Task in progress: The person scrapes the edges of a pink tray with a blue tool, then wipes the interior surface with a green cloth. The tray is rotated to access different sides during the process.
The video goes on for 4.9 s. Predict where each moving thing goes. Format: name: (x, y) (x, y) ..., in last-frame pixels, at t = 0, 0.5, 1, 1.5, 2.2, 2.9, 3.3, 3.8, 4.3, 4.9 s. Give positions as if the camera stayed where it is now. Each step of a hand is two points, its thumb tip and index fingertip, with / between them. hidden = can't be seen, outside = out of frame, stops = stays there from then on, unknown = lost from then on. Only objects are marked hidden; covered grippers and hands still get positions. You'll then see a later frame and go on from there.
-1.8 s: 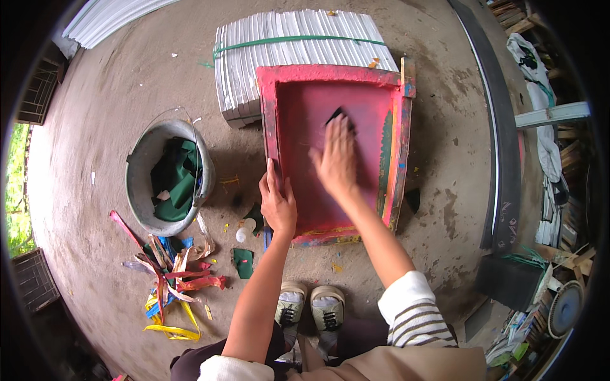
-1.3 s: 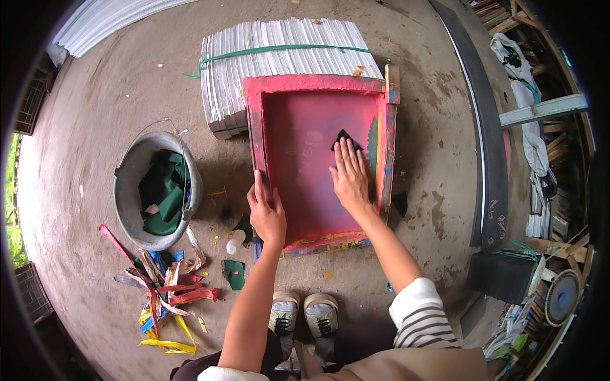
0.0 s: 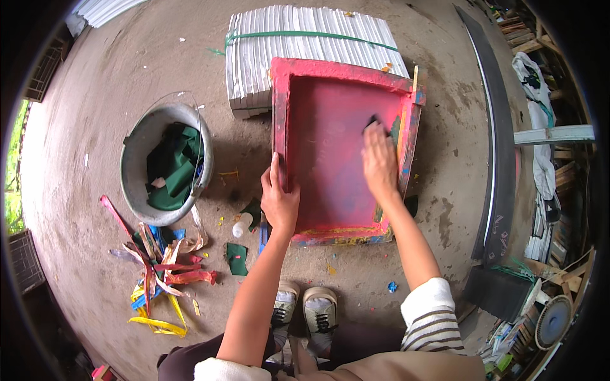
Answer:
small dark green cloth: (375, 127) (358, 104) (309, 131) (318, 192) (351, 147) (361, 193) (387, 190) (314, 215) (312, 216) (321, 213)
small white plastic bottle: (242, 225) (242, 225) (242, 225) (242, 225) (242, 225) (242, 225) (242, 225) (243, 218) (271, 223) (299, 217)
left hand: (293, 179)/(274, 154) (293, 177)/(273, 156) (286, 181)/(269, 157) (291, 176)/(268, 154) (294, 178)/(271, 155) (292, 183)/(279, 152) (275, 220)/(278, 184) (251, 223)/(234, 195) (280, 232)/(275, 212) (302, 225)/(297, 207)
right hand: (364, 150)/(370, 127) (344, 129)/(351, 107) (309, 160)/(304, 140) (319, 213)/(310, 200) (343, 168)/(345, 147) (366, 196)/(356, 192) (394, 196)/(391, 178) (316, 209)/(318, 199) (321, 215)/(317, 203) (332, 207)/(325, 199)

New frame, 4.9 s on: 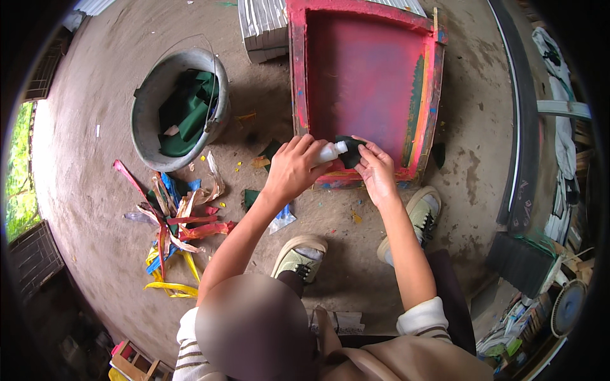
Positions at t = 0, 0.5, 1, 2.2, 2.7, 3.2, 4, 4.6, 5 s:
small dark green cloth: (350, 151) (355, 144) (342, 149) (336, 135) (341, 116) (342, 136) (361, 112) (374, 97) (371, 110)
small white plastic bottle: (327, 153) (260, 171) stops
left hand: (330, 163)/(324, 142) (270, 170)/(258, 156) (315, 139)/(306, 115) (316, 138)/(308, 117) (315, 139)/(308, 118) (314, 140)/(307, 120) (315, 138)/(307, 119) (312, 142)/(305, 124) (315, 138)/(308, 119)
right hand: (361, 146)/(354, 137) (369, 136)/(363, 129) (353, 158)/(336, 152) (347, 137)/(343, 133) (350, 122)/(347, 118) (346, 139)/(343, 139) (368, 122)/(365, 120) (377, 110)/(375, 109) (378, 114)/(375, 112)

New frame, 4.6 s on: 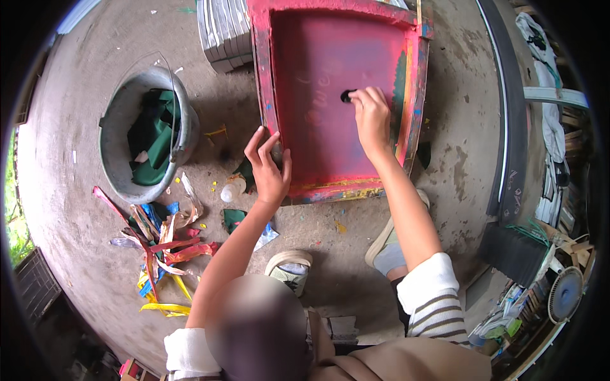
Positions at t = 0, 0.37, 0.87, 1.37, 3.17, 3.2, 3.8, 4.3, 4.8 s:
small dark green cloth: (348, 96) (345, 110) (342, 111) (334, 163) (344, 169) stops
small blue scraper tool: hidden hidden (175, 132) (175, 132) (175, 132) (175, 132) (175, 132) (162, 125) (148, 118)
left hand: (285, 152)/(274, 135) (287, 148)/(277, 129) (285, 148)/(275, 131) (285, 148)/(275, 132) (183, 215)/(170, 194) (180, 213)/(164, 193) (187, 185)/(171, 182) (190, 189)/(175, 188) (180, 188)/(173, 178)
right hand: (352, 110)/(350, 109) (354, 114)/(350, 112) (348, 112)/(345, 110) (338, 161)/(334, 160) (223, 203)/(217, 190) (220, 200)/(214, 189) (190, 125)/(186, 124) (198, 109)/(199, 105) (162, 104)/(156, 89)

